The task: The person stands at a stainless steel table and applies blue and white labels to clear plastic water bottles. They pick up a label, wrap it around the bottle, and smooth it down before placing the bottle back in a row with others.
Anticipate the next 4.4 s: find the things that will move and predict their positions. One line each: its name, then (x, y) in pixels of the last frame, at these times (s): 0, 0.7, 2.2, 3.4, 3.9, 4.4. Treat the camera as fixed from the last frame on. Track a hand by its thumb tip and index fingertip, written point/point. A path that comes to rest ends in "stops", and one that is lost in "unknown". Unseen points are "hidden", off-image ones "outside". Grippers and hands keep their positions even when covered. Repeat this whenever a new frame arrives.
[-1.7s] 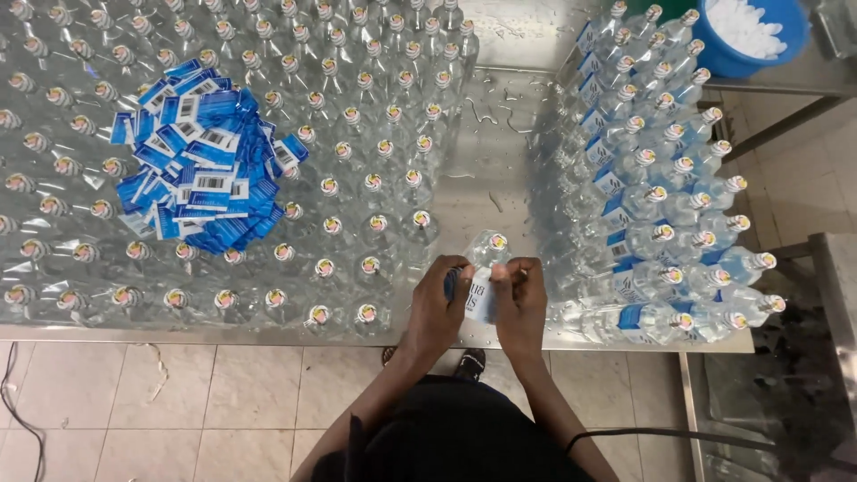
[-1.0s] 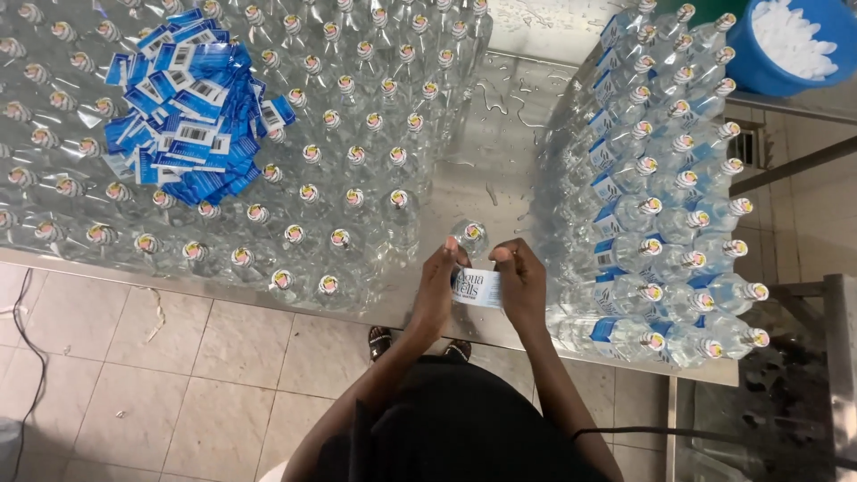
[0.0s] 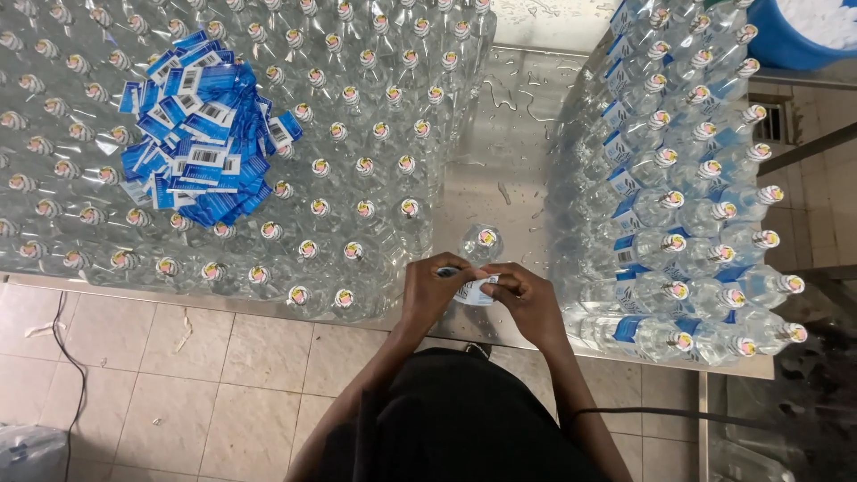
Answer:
blue and white label sleeve: (474, 287) (482, 288) (486, 273) (490, 238) (487, 248) (481, 254)
left hand: (481, 270)/(475, 267) (491, 272)/(480, 265) (474, 272)/(490, 256) (477, 224)/(488, 210) (470, 232)/(482, 215) (461, 233)/(480, 219)
right hand: (486, 288)/(485, 268) (493, 275)/(495, 267) (494, 301)/(484, 292) (482, 276)/(484, 252) (494, 265)/(498, 256) (489, 269)/(503, 260)

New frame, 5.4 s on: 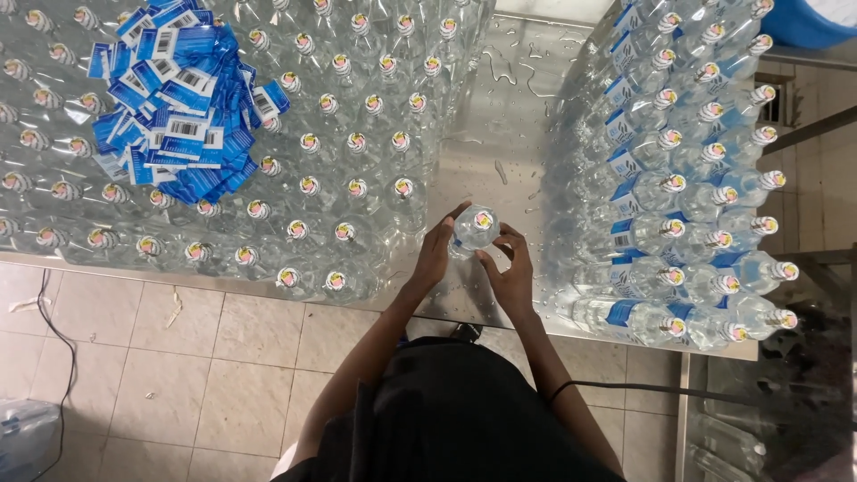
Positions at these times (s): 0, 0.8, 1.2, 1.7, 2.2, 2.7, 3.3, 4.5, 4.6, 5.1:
clear plastic water bottle: (475, 230) (464, 231) (511, 146) outside (578, 5) stops
clear plastic water bottle: hidden outside outside outside outside (482, 84) (458, 226) (486, 219) stops
blue and white label sleeve: (471, 238) (459, 228) (514, 136) outside stops
blue and white label sleeve: hidden hidden hidden hidden hidden hidden (156, 121) (471, 257) (462, 257) (484, 256)
left hand: (450, 217)/(468, 202) (458, 243)/(454, 241) (440, 270)/(442, 261) (394, 334)/(398, 332) unknown
right hand: (477, 251)/(498, 240) (469, 223)/(482, 210) (530, 117)/(545, 106) outside outside (496, 68)/(516, 60) (472, 220)/(494, 208) (455, 256)/(473, 279) (439, 268)/(461, 285) (507, 222)/(511, 242)

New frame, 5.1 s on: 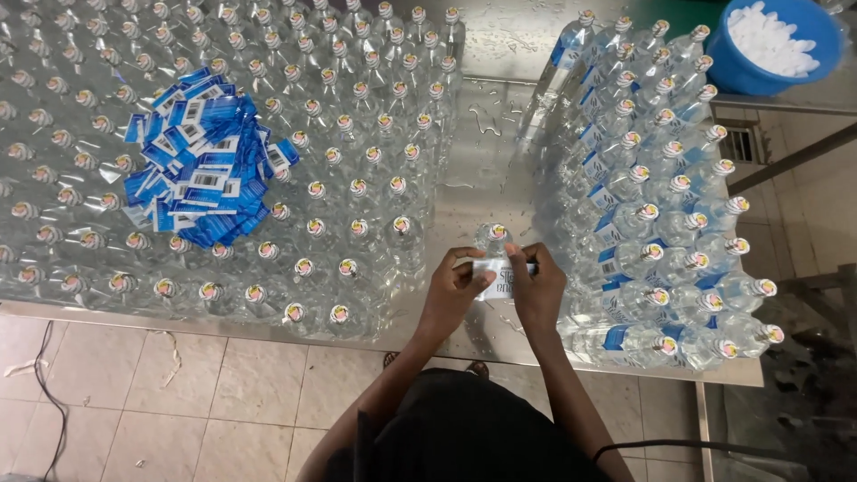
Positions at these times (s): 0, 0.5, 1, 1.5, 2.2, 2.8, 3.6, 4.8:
blue and white label sleeve: (493, 277) (485, 299) (499, 298) (492, 290) (494, 240) (495, 246) (492, 252) (490, 255)
left hand: (489, 266)/(483, 256) (486, 270)/(476, 277) (476, 284)/(482, 271) (472, 256)/(478, 265) (490, 223)/(484, 218) (492, 219)/(502, 202) (485, 220)/(498, 208) (471, 229)/(486, 220)
right hand: (512, 245)/(517, 265) (480, 294)/(487, 271) (495, 290)/(497, 283) (524, 278)/(521, 267) (509, 229)/(511, 225) (507, 242)/(507, 227) (514, 239)/(508, 223) (480, 262)/(518, 233)

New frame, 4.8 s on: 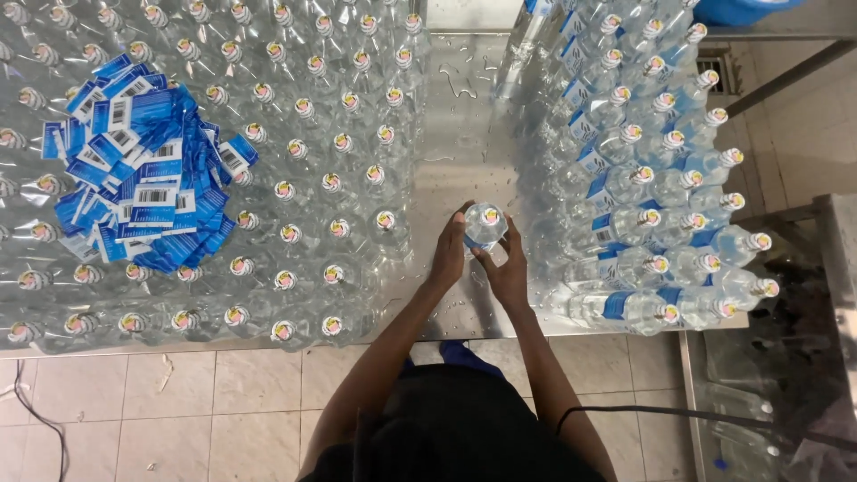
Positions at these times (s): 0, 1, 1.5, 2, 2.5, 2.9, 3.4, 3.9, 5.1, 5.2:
clear plastic water bottle: (485, 229) (483, 228) (482, 228) (476, 231) (504, 136) (542, 29) (539, 39) stops
clear plastic water bottle: (412, 46) (412, 46) (412, 46) (412, 46) (412, 46) (412, 46) (409, 51) (478, 130) (486, 211) (486, 211)
blue and white label sleeve: (482, 238) (479, 237) (480, 239) (471, 237) (507, 128) (542, 25) stops
blue and white label sleeve: hidden hidden hidden hidden hidden hidden hidden hidden (429, 261) (446, 265)
left hand: (460, 215)/(474, 201) (456, 235)/(462, 214) (463, 243)/(460, 216) (460, 260)/(447, 237) (479, 264)/(470, 239) (392, 371)/(393, 352) (241, 390)/(246, 365) (150, 227)/(143, 188) (420, 238)/(431, 268) (440, 247)/(459, 269)
right hand: (472, 246)/(508, 210) (468, 248)/(506, 210) (466, 249)/(503, 212) (477, 235)/(489, 205) (517, 102)/(517, 89) outside (395, 32)/(408, 19) (482, 100)/(491, 90) (416, 278)/(440, 289) (437, 265)/(458, 284)

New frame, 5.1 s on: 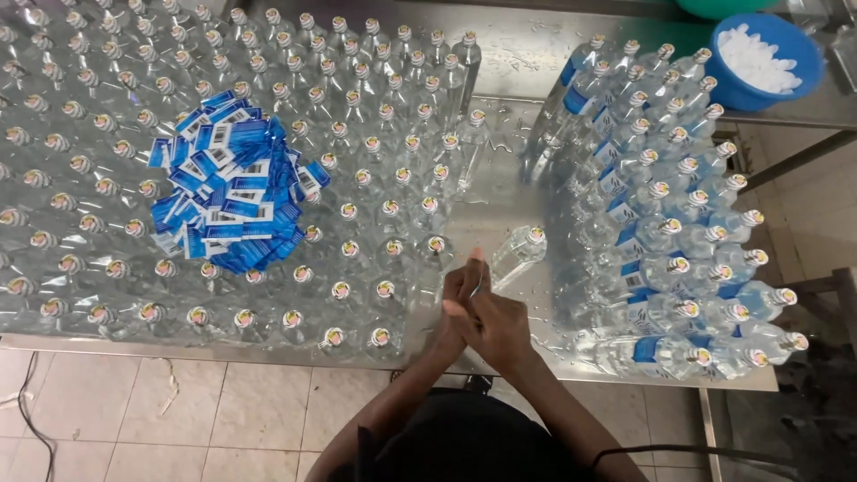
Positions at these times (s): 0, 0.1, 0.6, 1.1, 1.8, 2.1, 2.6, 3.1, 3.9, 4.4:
blue and white label sleeve: (477, 284) (492, 290) (531, 288) (544, 303) (542, 288) (533, 293) (525, 290) (536, 240) (533, 249) (539, 244)
left hand: (471, 262)/(479, 291) (487, 273)/(502, 295) (528, 279)/(518, 266) (536, 282)/(530, 271) (525, 264)/(523, 278) (516, 258)/(521, 251) (518, 251)/(524, 243) (542, 232)/(529, 215) (535, 218)/(532, 207) (527, 220)/(535, 213)
right hand: (464, 299)/(483, 312) (484, 288)/(502, 309) (528, 273)/(537, 264) (541, 293)/(545, 282) (572, 268)/(569, 281) (559, 282)/(551, 290) (546, 295)/(542, 290) (559, 231)/(549, 230) (544, 246)/(549, 230) (530, 261)/(561, 229)

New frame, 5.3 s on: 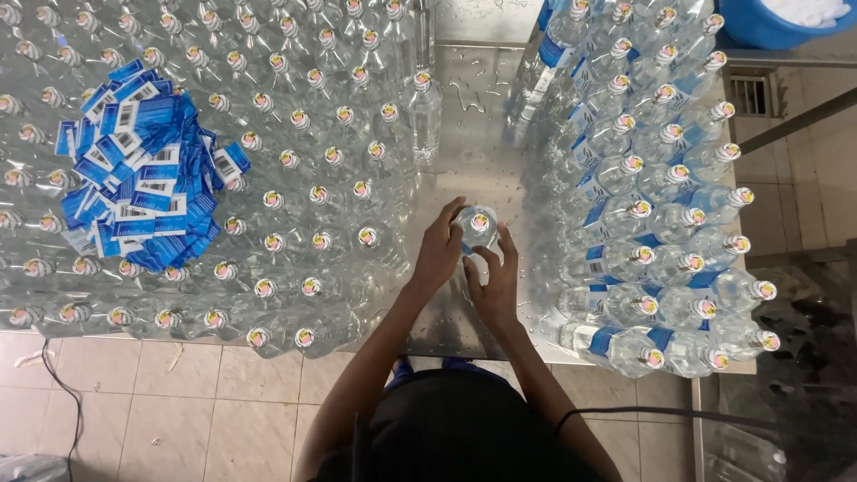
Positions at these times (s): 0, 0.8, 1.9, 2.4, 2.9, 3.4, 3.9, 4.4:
left hand: (457, 225)/(464, 196) (454, 220)/(465, 206) (449, 223)/(463, 209) (451, 218)/(466, 210) (451, 223)/(464, 211) (445, 239)/(451, 213) (477, 258)/(459, 254) (464, 249)/(461, 249)
right hand: (466, 258)/(476, 248) (464, 252)/(503, 221) (463, 252)/(502, 225) (459, 255)/(504, 218) (457, 253)/(502, 215) (456, 255)/(501, 215) (463, 235)/(474, 210) (468, 226)/(479, 210)

